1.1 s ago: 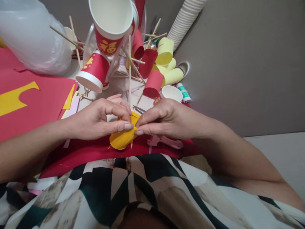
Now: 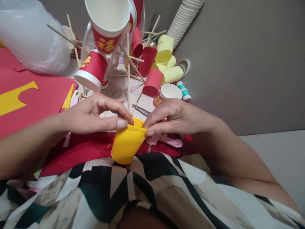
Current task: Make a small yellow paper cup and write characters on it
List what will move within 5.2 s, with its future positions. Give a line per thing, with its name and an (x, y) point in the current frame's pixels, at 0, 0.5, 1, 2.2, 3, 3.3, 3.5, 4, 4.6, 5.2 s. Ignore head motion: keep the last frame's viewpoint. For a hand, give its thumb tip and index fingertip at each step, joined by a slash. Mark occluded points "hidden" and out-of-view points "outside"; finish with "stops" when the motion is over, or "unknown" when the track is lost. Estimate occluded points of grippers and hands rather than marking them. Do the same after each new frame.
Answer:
small yellow paper cup: (128, 142) (125, 141) (125, 140) (129, 134) (128, 138) (127, 138) (127, 131) (126, 134) (125, 134) (128, 130)
left hand: (128, 125)/(132, 126) (128, 132)/(129, 133) (123, 98)/(127, 95) (122, 121)/(123, 126) (121, 123)/(117, 129) (120, 122)/(117, 126) (119, 118)/(115, 122) (117, 121)/(112, 127) (116, 121)/(112, 125) (121, 106)/(128, 110)
right hand: (146, 137)/(142, 136) (140, 137)/(140, 140) (149, 142)/(141, 142) (132, 120)/(142, 126) (135, 125)/(142, 131) (130, 122)/(138, 128) (130, 120)/(141, 123) (134, 122)/(141, 128) (132, 120)/(139, 126) (132, 114)/(138, 120)

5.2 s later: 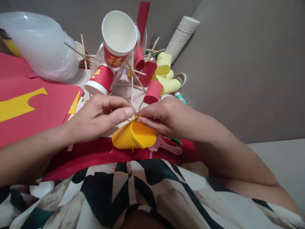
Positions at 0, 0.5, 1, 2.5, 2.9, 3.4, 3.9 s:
small yellow paper cup: (133, 135) (138, 144) (129, 111) (131, 116) (135, 117) (135, 122) (131, 117)
left hand: (129, 113)/(134, 117) (133, 162)/(152, 142) (138, 130)/(131, 103) (136, 122)/(134, 107) (138, 127)/(136, 107) (143, 128)/(137, 112) (139, 127)/(130, 106)
right hand: (137, 120)/(142, 126) (144, 126)/(131, 121) (154, 109)/(154, 114) (150, 113)/(145, 109) (146, 123)/(139, 119) (145, 126)/(137, 124) (170, 111)/(163, 107)

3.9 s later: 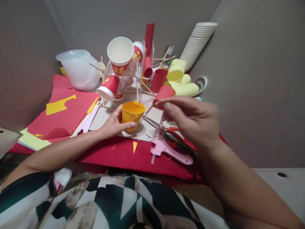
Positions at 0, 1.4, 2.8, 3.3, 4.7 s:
small yellow paper cup: (132, 116) (128, 115) (129, 122) (128, 119) (97, 113)
left hand: (138, 125)/(134, 107) (119, 111)/(134, 117) (127, 120)/(136, 114) (131, 126)/(138, 115) (100, 131)/(107, 110)
right hand: (161, 107)/(155, 104) (158, 110)/(161, 113) (155, 115)/(160, 119) (152, 116)/(147, 114) (146, 134)/(139, 131)

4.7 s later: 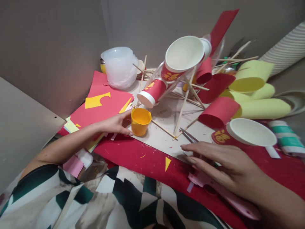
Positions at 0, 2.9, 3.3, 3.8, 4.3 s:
yellow paper piece with round cutout: (96, 101) (84, 86) (151, 167) (181, 153) (192, 188)
left hand: (134, 135)/(142, 113) (85, 87)/(84, 90) (151, 158)/(153, 153) (175, 150)/(166, 143) (183, 175)/(181, 170)

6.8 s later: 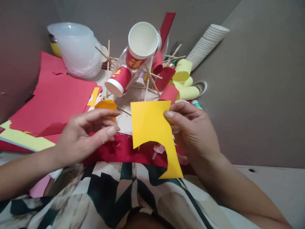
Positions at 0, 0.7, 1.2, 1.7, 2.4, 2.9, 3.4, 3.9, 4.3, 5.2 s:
yellow paper piece with round cutout: (154, 129) (144, 147) (155, 136) (151, 141) (152, 144) (152, 147) (156, 151) (155, 147) (154, 143) (149, 144)
left hand: (118, 130)/(120, 117) (139, 132)/(136, 138) (153, 128)/(152, 127) (146, 126)/(147, 124) (146, 131)/(149, 127) (145, 132)/(148, 129) (142, 136)/(151, 136) (144, 138)/(151, 138) (148, 132)/(145, 127) (144, 130)/(147, 126)
right hand: (161, 112)/(167, 111) (193, 112)/(189, 129) (180, 110)/(183, 113) (184, 105)/(181, 116) (154, 130)/(156, 129) (158, 130)/(156, 130) (161, 133)/(158, 134) (155, 134)/(152, 128) (155, 129)/(155, 130) (157, 132)/(148, 131)

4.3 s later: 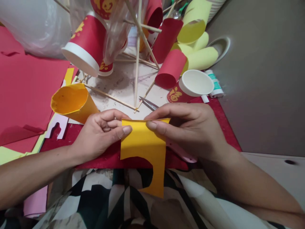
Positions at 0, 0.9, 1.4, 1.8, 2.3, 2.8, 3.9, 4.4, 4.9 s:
yellow paper piece with round cutout: (146, 147) (139, 148) (142, 157) (142, 161) (144, 159) (141, 158) (140, 164) (135, 162) (135, 160)
left hand: (136, 129)/(132, 122) (131, 126)/(134, 120) (128, 135)/(138, 135) (127, 140)/(141, 145) (128, 141)/(142, 134) (137, 138)/(138, 142) (136, 138)/(130, 147) (137, 141)/(135, 145) (136, 138)/(136, 140)
right hand: (146, 124)/(147, 126) (150, 127)/(136, 129) (143, 132)/(152, 148) (138, 143)/(147, 150) (140, 141)/(146, 146) (140, 140)/(147, 148) (140, 145)/(158, 153) (136, 152)/(152, 155) (139, 142)/(157, 153)

